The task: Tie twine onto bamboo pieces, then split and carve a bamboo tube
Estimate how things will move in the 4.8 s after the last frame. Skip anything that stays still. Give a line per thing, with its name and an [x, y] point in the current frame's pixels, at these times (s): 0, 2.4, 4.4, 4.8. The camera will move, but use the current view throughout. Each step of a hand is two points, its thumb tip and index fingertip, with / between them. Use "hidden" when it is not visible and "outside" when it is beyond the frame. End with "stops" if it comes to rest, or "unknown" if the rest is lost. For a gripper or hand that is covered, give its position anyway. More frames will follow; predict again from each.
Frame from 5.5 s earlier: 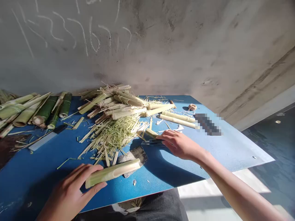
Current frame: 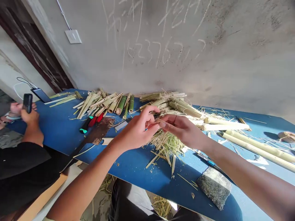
black and blue utility knife: [210, 163] hidden hidden [154, 153]
length of thin twine: [157, 122] [105, 154] [123, 146] [115, 141]
left hand: [159, 125]/[161, 115] [41, 181]/[49, 184] [117, 149]/[118, 153] [111, 142]/[116, 139]
right hand: [159, 123]/[160, 128] [126, 130]/[128, 132] [223, 170]/[221, 164] [157, 158]/[161, 151]

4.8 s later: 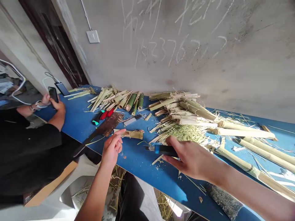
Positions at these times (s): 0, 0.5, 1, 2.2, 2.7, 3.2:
black and blue utility knife: [162, 150] [134, 133] [138, 129] [138, 127] [162, 108] [200, 157]
length of thin twine: [124, 134] [124, 129] [127, 130] [128, 127] [133, 130] [131, 128]
left hand: [121, 134]/[125, 132] [119, 134]/[122, 144] [126, 131]/[125, 141] [127, 131]/[127, 138] [133, 134]/[132, 141] [132, 133]/[134, 139]
right hand: [165, 155]/[169, 148] [136, 138]/[140, 134] [138, 133]/[143, 130] [136, 129]/[142, 125] [155, 128]/[160, 121] [203, 160]/[207, 157]

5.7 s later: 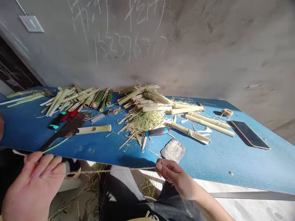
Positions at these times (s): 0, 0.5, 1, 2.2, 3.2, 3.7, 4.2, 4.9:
length of thin twine: [99, 171] [92, 192] [81, 166] [114, 120] [129, 121] [138, 178] [138, 190] [134, 164]
right hand: [155, 165]/[161, 180] [172, 173]/[170, 180] [150, 166]/[150, 174] [139, 108]/[142, 112] [147, 113]/[147, 109] unknown

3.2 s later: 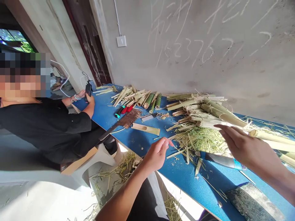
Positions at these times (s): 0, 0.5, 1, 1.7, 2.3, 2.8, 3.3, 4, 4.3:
length of thin twine: [189, 136] [204, 219] outside [202, 197] [196, 190] [190, 185] [201, 188] [191, 187] [177, 177]
left hand: [170, 141]/[172, 149] outside/[200, 220] outside [200, 187]/[195, 186] [195, 182]/[182, 184] [182, 175]/[178, 176] [188, 174]/[186, 183] [186, 179]/[187, 182] [171, 164]/[171, 171]

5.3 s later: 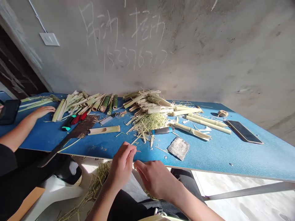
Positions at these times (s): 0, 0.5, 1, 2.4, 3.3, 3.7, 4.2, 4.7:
length of thin twine: [135, 160] [125, 153] [133, 159] [155, 199] [142, 190] [139, 185] [159, 182] [179, 150]
left hand: [132, 148]/[136, 151] [121, 135]/[122, 141] [116, 154]/[116, 147] [143, 199]/[150, 208] [131, 193]/[137, 195] [128, 186]/[134, 189] [149, 184]/[156, 188] [156, 132]/[157, 135]
right hand: [139, 170]/[138, 172] [136, 163]/[134, 163] [145, 156]/[146, 158] [160, 202]/[156, 207] [151, 189]/[154, 196] [147, 184]/[152, 190] [161, 168]/[165, 175] [214, 143]/[210, 152]

